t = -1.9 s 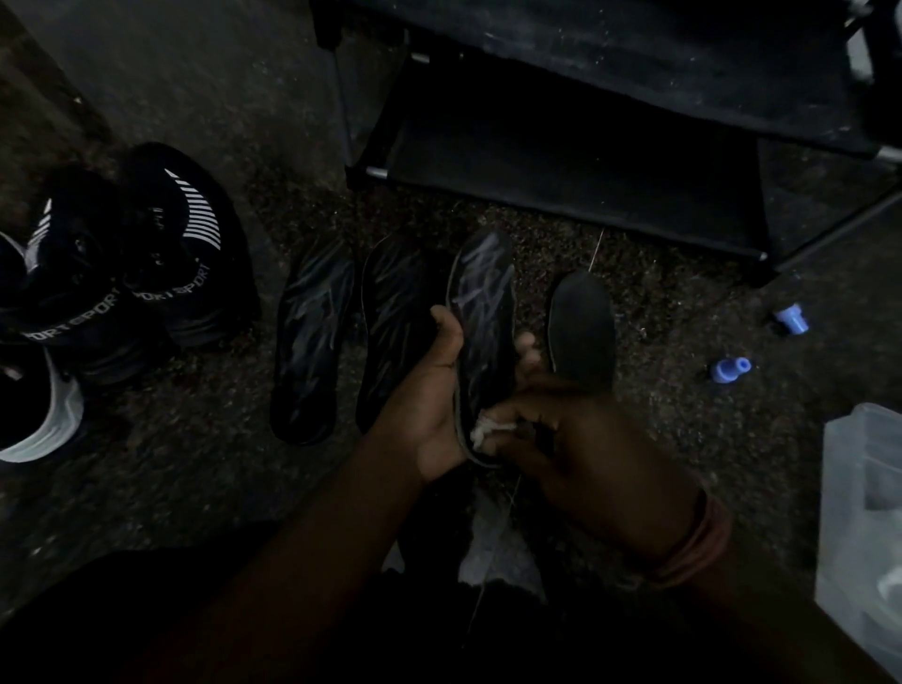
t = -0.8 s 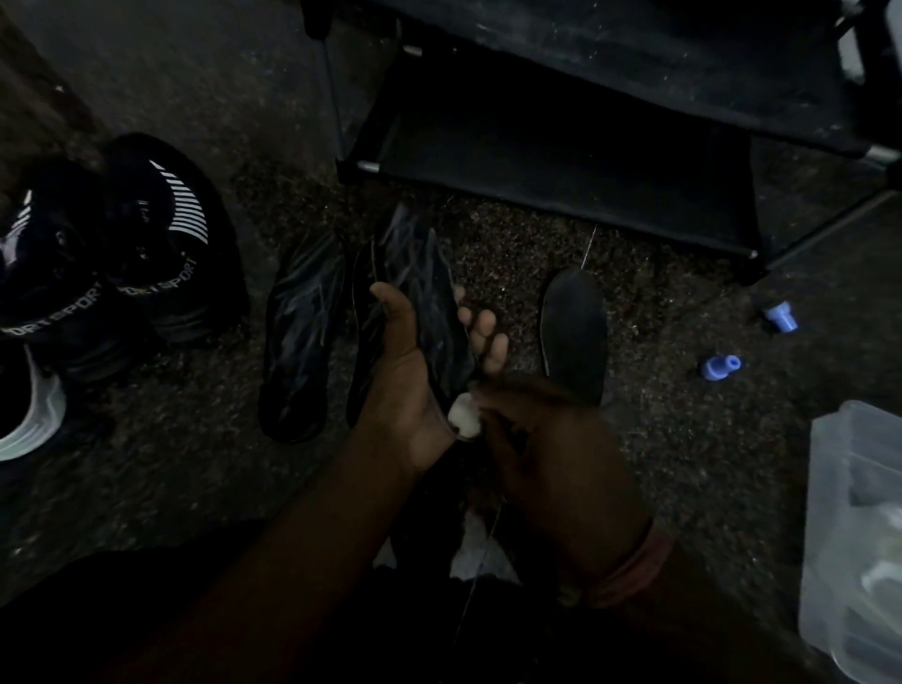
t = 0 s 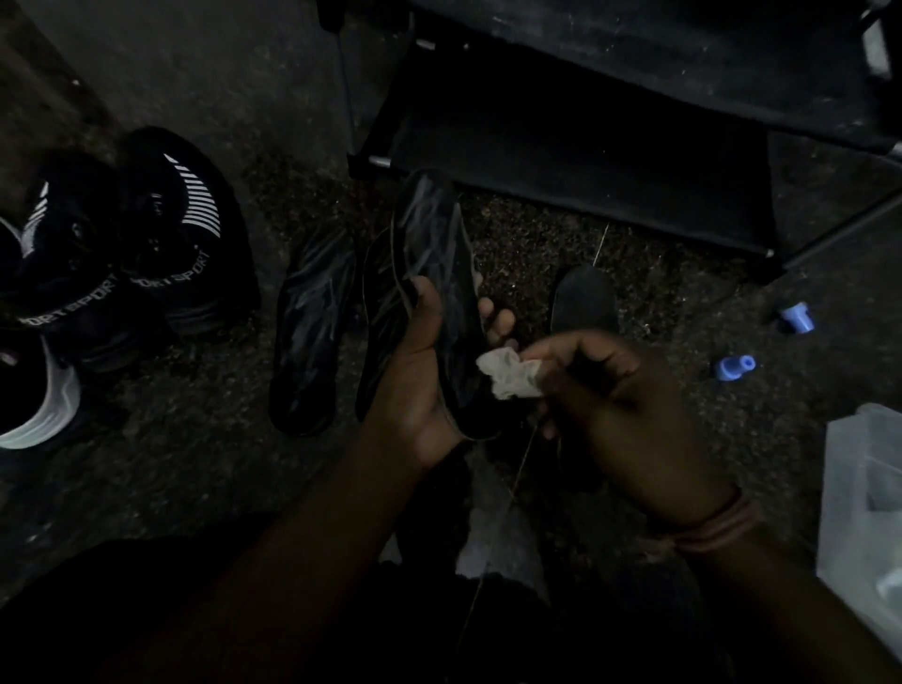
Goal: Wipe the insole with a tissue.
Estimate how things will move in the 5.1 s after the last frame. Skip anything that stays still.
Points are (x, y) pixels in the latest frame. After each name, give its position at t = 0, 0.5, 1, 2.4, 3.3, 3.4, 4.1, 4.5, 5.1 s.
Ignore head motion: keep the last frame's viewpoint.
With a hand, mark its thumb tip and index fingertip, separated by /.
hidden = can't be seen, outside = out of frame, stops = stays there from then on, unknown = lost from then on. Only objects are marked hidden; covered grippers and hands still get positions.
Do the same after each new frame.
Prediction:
black insole with pale edge: (451, 310) (456, 304) (493, 317) (498, 343) (504, 350) (488, 358) (500, 360) (490, 357) (519, 361)
crumpled white tissue: (510, 372) (454, 416) (512, 383) (531, 374) (503, 408) (474, 425) (493, 420) (481, 431) (516, 403)
left hand: (429, 284)/(486, 285) (438, 292)/(504, 307) (446, 300)/(522, 309) (448, 317)/(551, 343) (453, 321)/(547, 354) (440, 319)/(533, 348) (448, 322)/(542, 355) (445, 322)/(540, 353) (469, 338)/(556, 360)
right hand: (538, 368)/(525, 365) (472, 425)/(450, 411) (523, 388)/(516, 378) (536, 377)/(531, 382) (512, 408)/(496, 394) (478, 421)/(468, 414) (505, 420)/(486, 416) (496, 424)/(474, 418) (530, 407)/(512, 396)

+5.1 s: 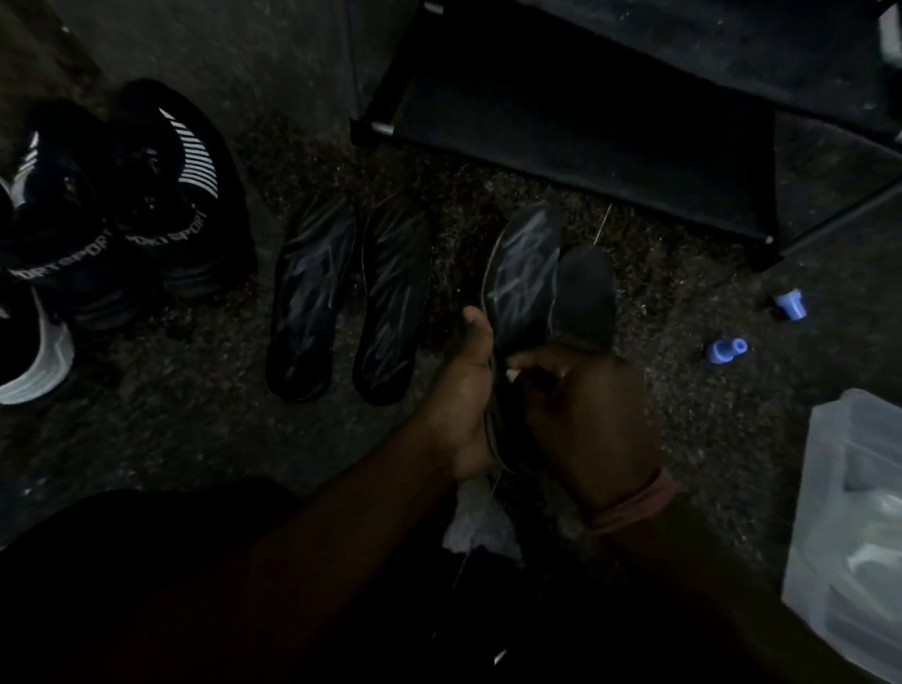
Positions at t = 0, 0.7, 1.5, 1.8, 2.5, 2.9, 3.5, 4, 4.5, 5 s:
black insole with pale edge: (516, 334) (526, 329) (493, 299) (487, 304) (487, 294) (486, 276) (510, 295) (533, 350) (534, 322) (533, 322)
crumpled white tissue: (512, 374) (526, 367) (545, 335) (476, 385) (486, 373) (546, 342) (532, 334) (542, 331) (504, 357) (527, 344)
left hand: (468, 309)/(552, 334) (479, 310)/(559, 330) (471, 282)/(521, 286) (484, 318)/(496, 281) (481, 312)/(490, 271) (490, 301)/(494, 255) (511, 326)/(521, 280) (498, 311)/(557, 332) (487, 309)/(551, 339) (488, 314)/(552, 338)
right hand: (525, 378)/(508, 367) (538, 372)/(521, 365) (552, 334)/(545, 320) (490, 394)/(480, 382) (493, 387)/(482, 382) (544, 337)/(542, 318) (541, 341)/(534, 340) (551, 342)/(542, 329) (508, 367)/(492, 359) (527, 354)/(516, 355)

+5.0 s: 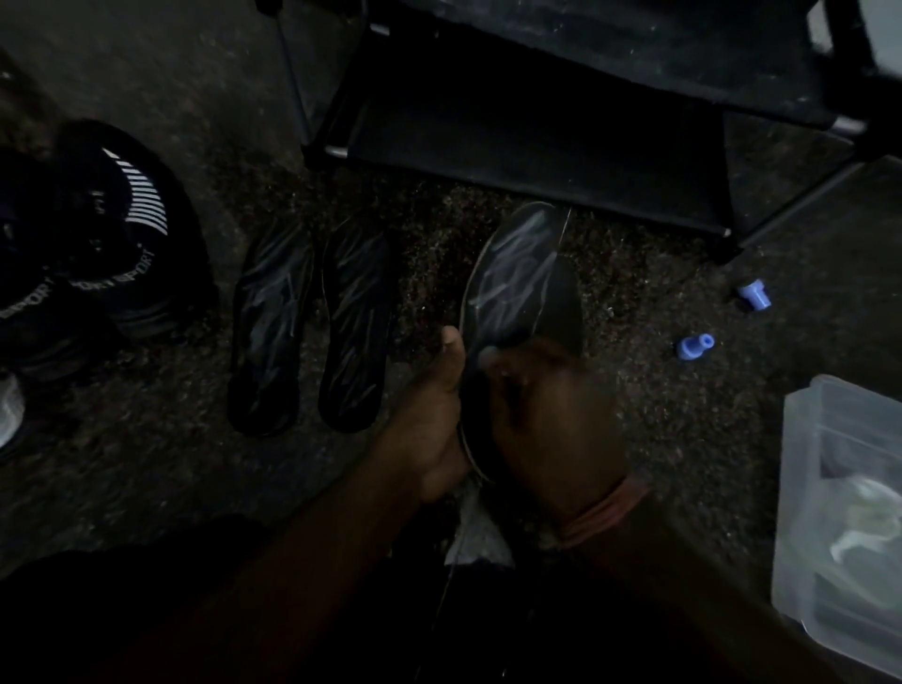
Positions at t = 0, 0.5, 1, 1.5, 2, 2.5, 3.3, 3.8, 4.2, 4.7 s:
black insole with pale edge: (496, 336) (507, 356) (512, 332) (492, 334) (445, 340) (478, 355) (492, 392) (507, 390) (496, 336) (503, 401)
crumpled white tissue: (488, 360) (523, 340) (479, 357) (500, 344) (453, 386) (455, 384) hidden hidden hidden hidden
left hand: (449, 331)/(517, 349) (461, 337)/(517, 347) (465, 339)/(520, 355) (464, 330)/(501, 327) (383, 300)/(482, 314) (410, 318)/(517, 340) (438, 333)/(523, 346) (443, 330)/(518, 339) (436, 330)/(520, 352) (447, 339)/(529, 353)
right hand: (488, 371)/(478, 371) (534, 352)/(518, 335) (487, 370)/(476, 370) (512, 350)/(503, 348) (447, 394)/(444, 352) (476, 387)/(456, 379) (509, 366)/(502, 366) (537, 359)/(535, 360) (469, 369)/(479, 387) (529, 368)/(537, 382)

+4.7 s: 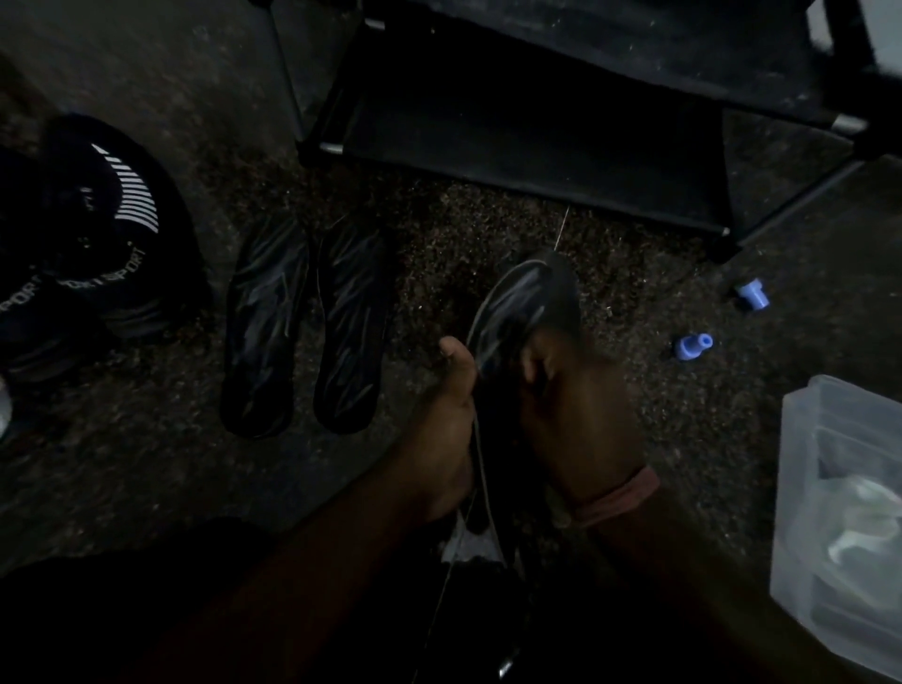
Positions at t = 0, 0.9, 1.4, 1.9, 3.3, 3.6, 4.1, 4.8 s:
black insole with pale edge: (502, 402) (490, 401) (485, 378) (465, 384) (493, 419) (501, 430) (496, 422) (486, 406)
crumpled white tissue: hidden hidden (520, 343) (443, 394) (489, 366) (500, 363) (487, 364) (531, 331)
left hand: (444, 339)/(528, 354) (441, 341)/(528, 360) (434, 318)/(492, 318) (396, 297)/(488, 325) (431, 329)/(517, 344) (440, 337)/(522, 352) (439, 331)/(520, 346) (437, 321)/(497, 320)
right hand: (528, 368)/(536, 383) (485, 366)/(497, 395) (542, 336)/(529, 312) (449, 400)/(431, 375) (506, 366)/(492, 360) (511, 370)/(503, 370) (509, 367)/(504, 368) (538, 326)/(536, 303)

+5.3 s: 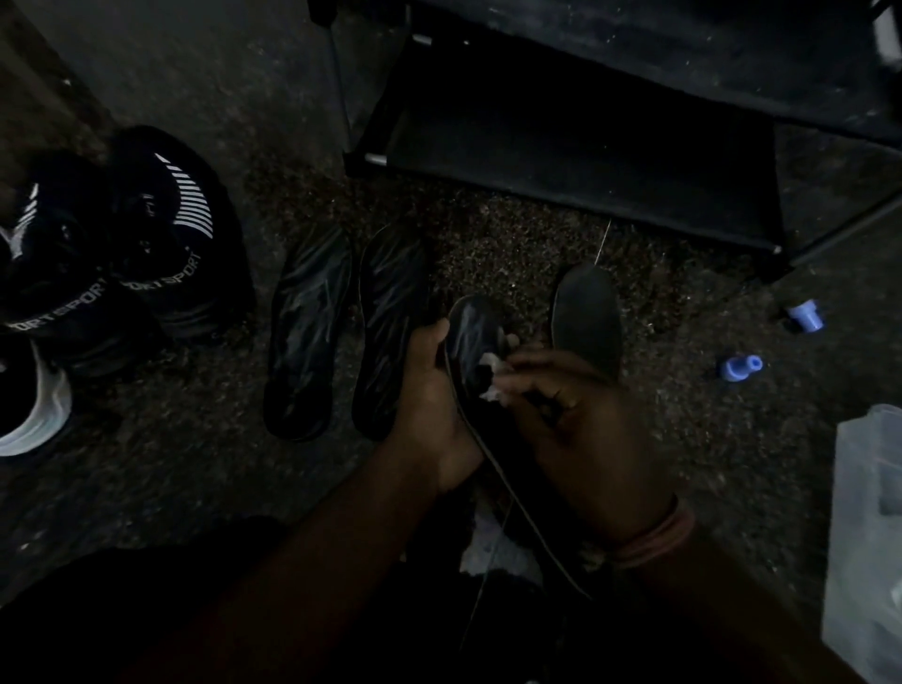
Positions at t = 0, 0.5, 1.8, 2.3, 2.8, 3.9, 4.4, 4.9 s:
black insole with pale edge: (507, 440) (504, 438) (534, 468) (513, 484) (526, 471) (524, 480) (530, 487) (531, 489)
crumpled white tissue: (493, 378) (471, 412) (541, 373) (484, 401) (507, 388) (513, 385) (527, 386) (508, 384)
left hand: (453, 318)/(515, 339) (461, 329)/(525, 345) (485, 335)/(554, 351) (468, 337)/(539, 345) (477, 340)/(560, 356) (486, 343)/(561, 365) (494, 350)/(552, 369) (493, 349)/(563, 376)
right hand: (509, 395)/(497, 378) (485, 425)/(473, 430) (553, 376)/(543, 376) (496, 411)/(490, 421) (525, 391)/(515, 395) (531, 390)/(524, 398) (540, 394)/(531, 398) (528, 389)/(516, 392)

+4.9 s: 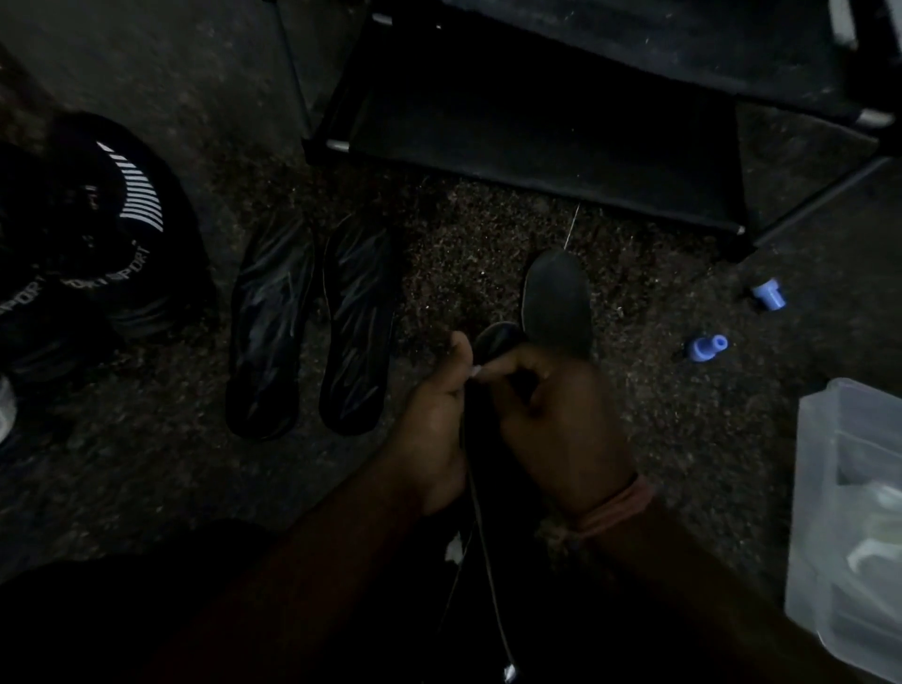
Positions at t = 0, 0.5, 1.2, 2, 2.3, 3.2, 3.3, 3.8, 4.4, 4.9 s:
black insole with pale edge: (502, 477) (510, 465) (500, 475) (508, 497) (510, 501) (493, 499) (487, 494) (497, 473) (488, 465) (468, 418)
crumpled white tissue: (475, 372) (529, 344) (454, 396) (489, 365) (521, 346) (504, 362) (468, 409) (489, 362) (529, 340) (510, 401)
left hand: (460, 337)/(532, 362) (458, 329)/(522, 345) (441, 337)/(492, 331) (457, 340)/(522, 357) (467, 345)/(534, 361) (469, 344)/(530, 375) (458, 332)/(513, 370) (450, 318)/(508, 327) (417, 309)/(482, 314) (395, 291)/(474, 304)
right hand: (495, 377)/(483, 380) (533, 342)/(530, 354) (456, 397)/(443, 378) (505, 373)/(491, 367) (524, 348)/(520, 352) (517, 378)/(504, 377) (474, 403)/(470, 399) (507, 366)/(498, 370) (525, 338)/(537, 321) (496, 376)/(502, 400)

